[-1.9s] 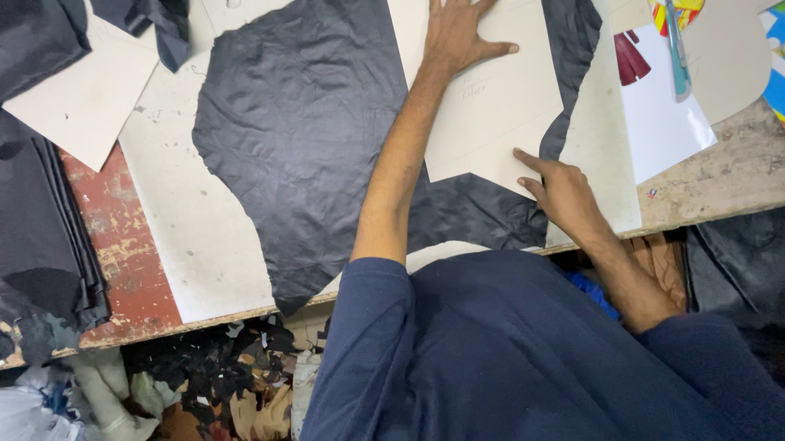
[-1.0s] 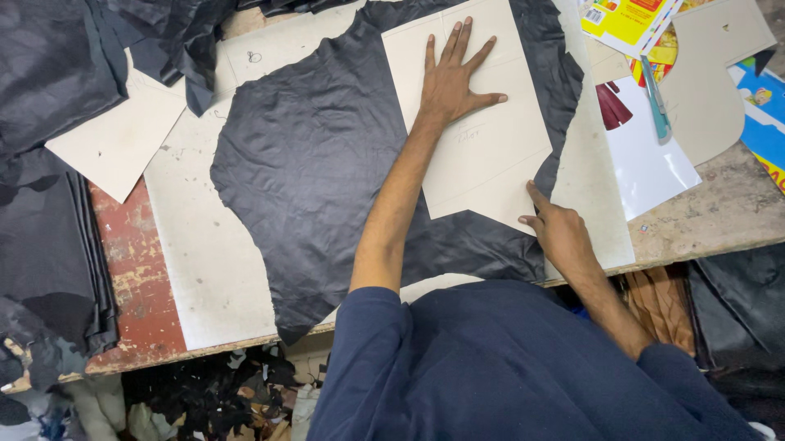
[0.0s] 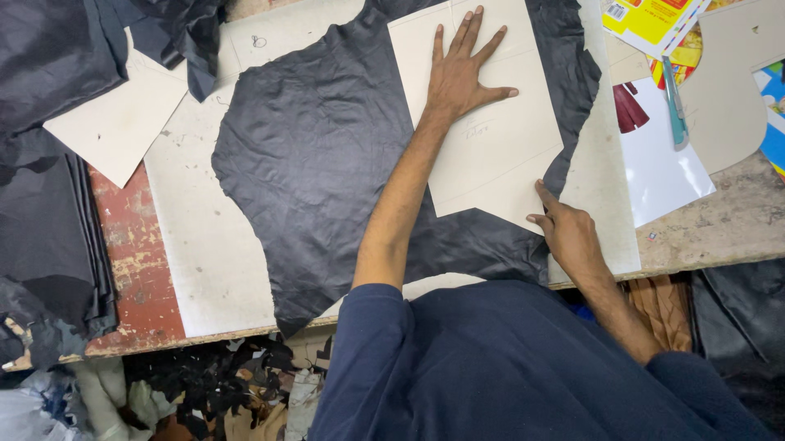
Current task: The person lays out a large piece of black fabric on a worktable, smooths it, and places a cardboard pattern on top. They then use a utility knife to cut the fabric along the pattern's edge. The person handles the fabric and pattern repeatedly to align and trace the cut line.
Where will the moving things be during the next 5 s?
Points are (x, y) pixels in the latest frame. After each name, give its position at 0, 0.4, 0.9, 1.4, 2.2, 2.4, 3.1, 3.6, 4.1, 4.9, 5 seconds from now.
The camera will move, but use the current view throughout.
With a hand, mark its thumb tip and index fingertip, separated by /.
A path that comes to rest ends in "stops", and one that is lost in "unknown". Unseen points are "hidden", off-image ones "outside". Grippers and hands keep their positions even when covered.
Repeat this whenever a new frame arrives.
teal utility knife: (675, 104) (675, 104) (675, 104) (675, 104) (660, 73) (675, 79) (559, 186) (552, 207) (554, 240) (617, 81) (569, 34)
left hand: (520, 99)/(504, 30) (517, 92)/(504, 31) (481, 139)/(501, 49) (477, 141)/(508, 61) (503, 183)/(525, 91) (506, 180)/(528, 94) (523, 202)/(565, 146) (524, 212)/(569, 146) (511, 209)/(558, 142) (502, 81)/(513, 33) (508, 80)/(508, 23)
right hand: (529, 217)/(540, 182) (534, 209)/(539, 179) (544, 167)/(539, 152) (531, 229)/(523, 194) (665, 78)/(672, 64) (678, 83)/(686, 70) (560, 172)/(574, 156) (545, 213)/(553, 191) (547, 245)/(547, 222) (607, 86)/(612, 59) (558, 33)/(562, 4)

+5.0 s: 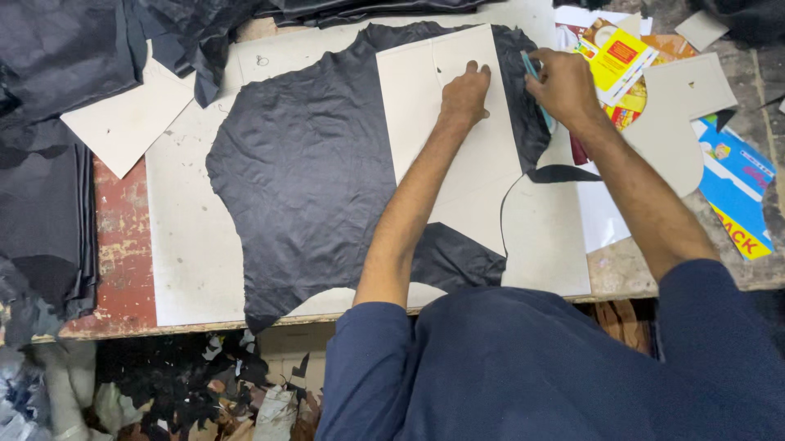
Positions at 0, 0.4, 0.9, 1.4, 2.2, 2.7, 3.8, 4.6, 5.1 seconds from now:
teal utility knife: (535, 80) (505, 51) (521, 142) (539, 138) (393, 51) (389, 57) (454, 184) (397, 72) (411, 161)
small black fabric offcut: (530, 123) (530, 123) (530, 123) (532, 111) (617, 116) stops
left hand: (485, 115)/(486, 66) (485, 126)/(488, 44) (486, 129)/(489, 41) (488, 125)/(487, 45) (492, 121)/(478, 89) (493, 124)/(464, 87) (464, 110)/(469, 55) (462, 121)/(478, 66) (460, 117)/(475, 83)
right hand: (526, 78)/(529, 54) (498, 46)/(498, 29) (517, 143)/(518, 130) (547, 155)/(542, 135) (399, 53)/(394, 45) (403, 55)/(395, 53) (462, 187)/(455, 166) (398, 78)/(397, 63) (416, 181)/(417, 167)

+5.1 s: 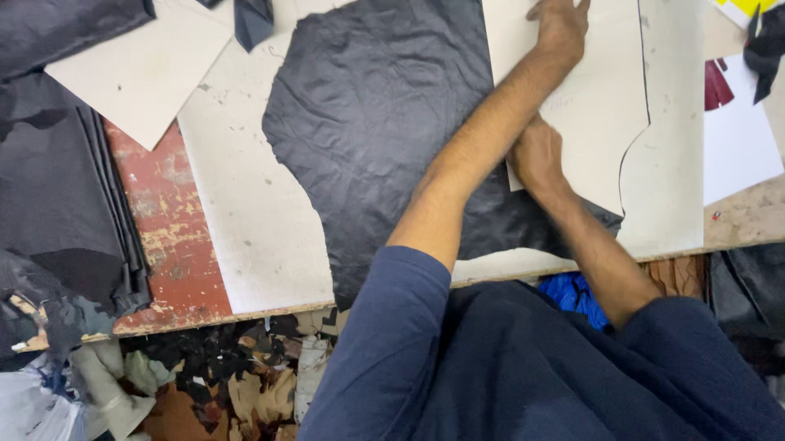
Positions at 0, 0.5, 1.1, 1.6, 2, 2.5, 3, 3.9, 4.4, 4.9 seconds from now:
cardboard pattern with yellow printed back: (570, 80) (570, 80) (570, 80) (570, 80) (570, 80) (570, 80) (561, 75) (440, 117) (418, 117) (421, 105)
teal utility knife: (502, 105) (518, 210) (519, 169) (519, 159) (540, 157) (620, 207) (610, 73) (461, 101) (642, 42) (573, 93)
shaped black fabric panel: hidden hidden hidden hidden hidden hidden hidden (561, 77) (556, 90) (604, 87)
left hand: (550, 46)/(574, 1) (537, 68)/(547, 51) (492, 146)/(520, 94) (476, 154)/(518, 85) (492, 113)/(516, 87) (490, 121)/(523, 97) (476, 157)/(488, 110) (360, 105)/(392, 74) (388, 143)/(359, 107) (389, 148)/(360, 112)
right hand: (505, 129)/(507, 113) (520, 225)/(519, 205) (537, 173)/(506, 170) (539, 160)/(515, 158) (557, 164)/(535, 158) (626, 212)/(603, 197) (600, 107)/(620, 59) (460, 112)/(457, 113) (618, 53)/(652, 38) unknown

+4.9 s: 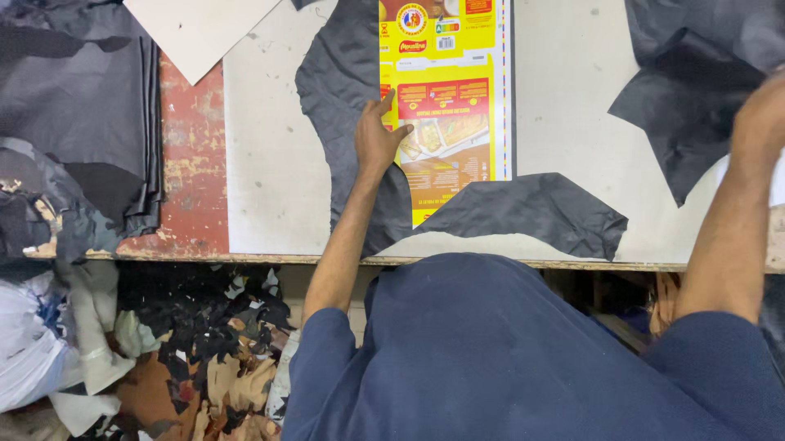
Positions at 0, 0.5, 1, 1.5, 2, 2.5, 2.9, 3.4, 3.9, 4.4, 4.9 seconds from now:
cardboard pattern with yellow printed back: (446, 88) (447, 95) (447, 97) (451, 97) (452, 99) (448, 124) (446, 120) (448, 122) (448, 99) stops
teal utility knife: (595, 97) (523, 133) (518, 139) (517, 134) (514, 126) (504, 123) (535, 151) (530, 224) (522, 208) (513, 206) (515, 204)
shaped black fabric panel: (626, 102) (685, 109) stops
left hand: (410, 130)/(390, 90) (412, 134)/(391, 94) (412, 135)/(392, 96) (417, 138)/(409, 115) (482, 232)/(492, 212) (414, 179)/(413, 175) (421, 147)/(458, 123) (412, 202)/(448, 130) (421, 192)/(439, 141) (431, 201)/(441, 150) (430, 202)/(441, 150)

